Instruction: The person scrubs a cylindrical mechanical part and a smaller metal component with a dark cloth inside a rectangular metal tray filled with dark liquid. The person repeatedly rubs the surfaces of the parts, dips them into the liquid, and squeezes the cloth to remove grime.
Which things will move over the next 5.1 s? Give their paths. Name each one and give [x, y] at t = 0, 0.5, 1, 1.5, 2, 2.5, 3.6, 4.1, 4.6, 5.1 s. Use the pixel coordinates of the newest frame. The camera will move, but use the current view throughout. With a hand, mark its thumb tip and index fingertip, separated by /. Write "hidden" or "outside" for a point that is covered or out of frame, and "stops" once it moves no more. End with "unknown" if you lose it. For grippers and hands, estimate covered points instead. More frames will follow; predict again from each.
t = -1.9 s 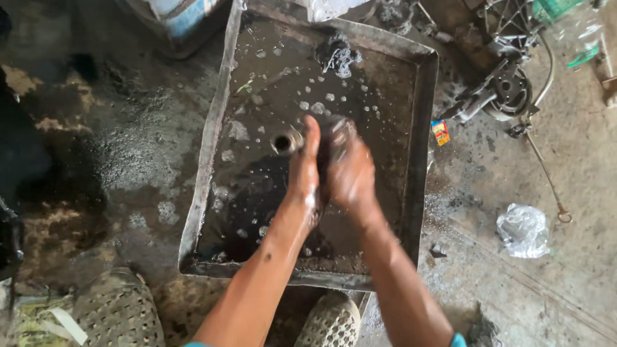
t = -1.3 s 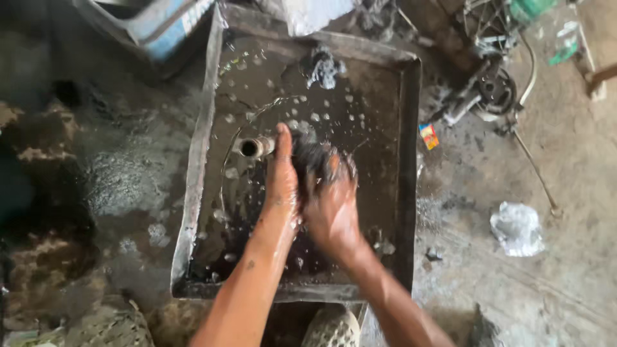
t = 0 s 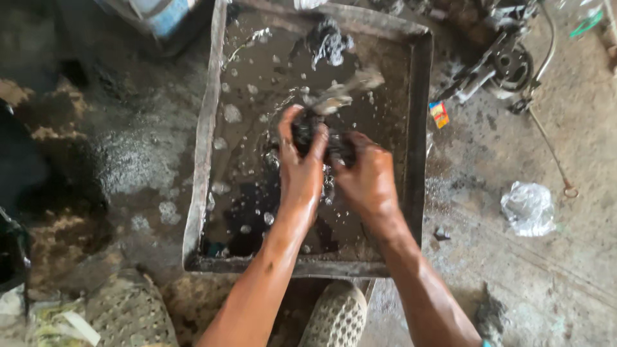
cylindrical metal part with hose: [310, 130] [288, 152] [297, 144] [284, 141] [291, 146] [288, 145] [285, 137] [315, 139] [316, 141] [304, 147]
dark soaked scrubbing cloth: [340, 150] [365, 139] [336, 155] [327, 165] [330, 160] [324, 161] [324, 148] [342, 159] [335, 150] [313, 162]
left hand: [322, 131]/[302, 111] [312, 143]/[308, 139] [312, 140]/[302, 130] [300, 132]/[288, 128] [306, 138]/[294, 134] [294, 133]/[298, 131] [289, 133]/[295, 136] [276, 113]/[308, 108] [300, 116]/[313, 117] [294, 130]/[301, 122]
right hand: [335, 151]/[339, 139] [367, 152]/[364, 137] [342, 162]/[339, 134] [328, 169]/[321, 152] [328, 157]/[328, 142] [326, 151]/[324, 140] [333, 144]/[331, 135] [332, 180]/[330, 162] [346, 163]/[343, 131] [329, 177]/[311, 149]

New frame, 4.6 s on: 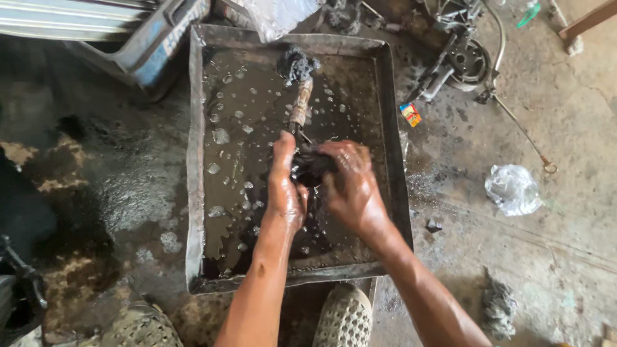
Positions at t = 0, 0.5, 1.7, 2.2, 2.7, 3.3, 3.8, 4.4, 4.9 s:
cylindrical metal part with hose: [303, 160] [293, 166] [297, 163] [307, 172] [290, 169] [285, 162] [297, 165] [302, 161] [298, 171]
dark soaked scrubbing cloth: [318, 166] [300, 179] [312, 162] [342, 136] [330, 178] [297, 186] [333, 148] [327, 144] [319, 158]
left hand: [285, 139]/[298, 139] [282, 152]/[288, 145] [291, 167]/[297, 152] [296, 166]/[302, 159] [280, 150]/[280, 146] [273, 147]/[278, 147] [287, 149]/[289, 146] [317, 162]/[303, 139] [284, 155]/[292, 148]
right hand: [330, 176]/[322, 148] [316, 190]/[296, 167] [305, 163]/[306, 146] [351, 137]/[343, 135] [321, 190]/[315, 174] [295, 198]/[286, 171] [331, 150]/[331, 136] [316, 141]/[317, 127] [315, 153]/[315, 139]

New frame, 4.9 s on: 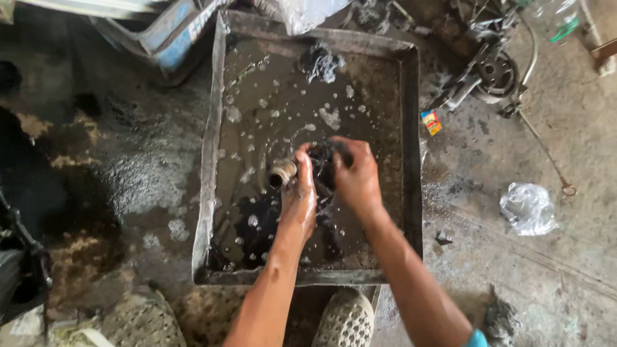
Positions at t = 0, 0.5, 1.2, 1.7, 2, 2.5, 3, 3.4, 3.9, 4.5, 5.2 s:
cylindrical metal part with hose: [314, 169] [312, 163] [310, 149] [303, 157] [315, 158] [321, 163] [310, 171] [322, 178] [333, 155] [305, 167] [318, 178]
dark soaked scrubbing cloth: [336, 156] [357, 177] [353, 144] [365, 164] [347, 159] [358, 166] [354, 167] [388, 157] [373, 145] [340, 188] [344, 154]
left hand: [302, 151]/[308, 143] [296, 151]/[305, 148] [291, 127]/[294, 121] [281, 138]/[300, 131] [290, 136]/[303, 133] [293, 141]/[305, 138] [323, 175]/[316, 152] [315, 145]/[325, 146] [321, 161]/[322, 165] [249, 126]/[280, 135] [290, 135]/[314, 153]
right hand: [333, 150]/[333, 136] [357, 186]/[358, 165] [357, 141]/[356, 136] [367, 174]/[366, 146] [345, 149]/[349, 143] [331, 189]/[331, 172] [356, 169]/[362, 149] [383, 124]/[370, 125] [359, 137]/[357, 136] [345, 187]/[351, 172] [340, 165]/[345, 153]

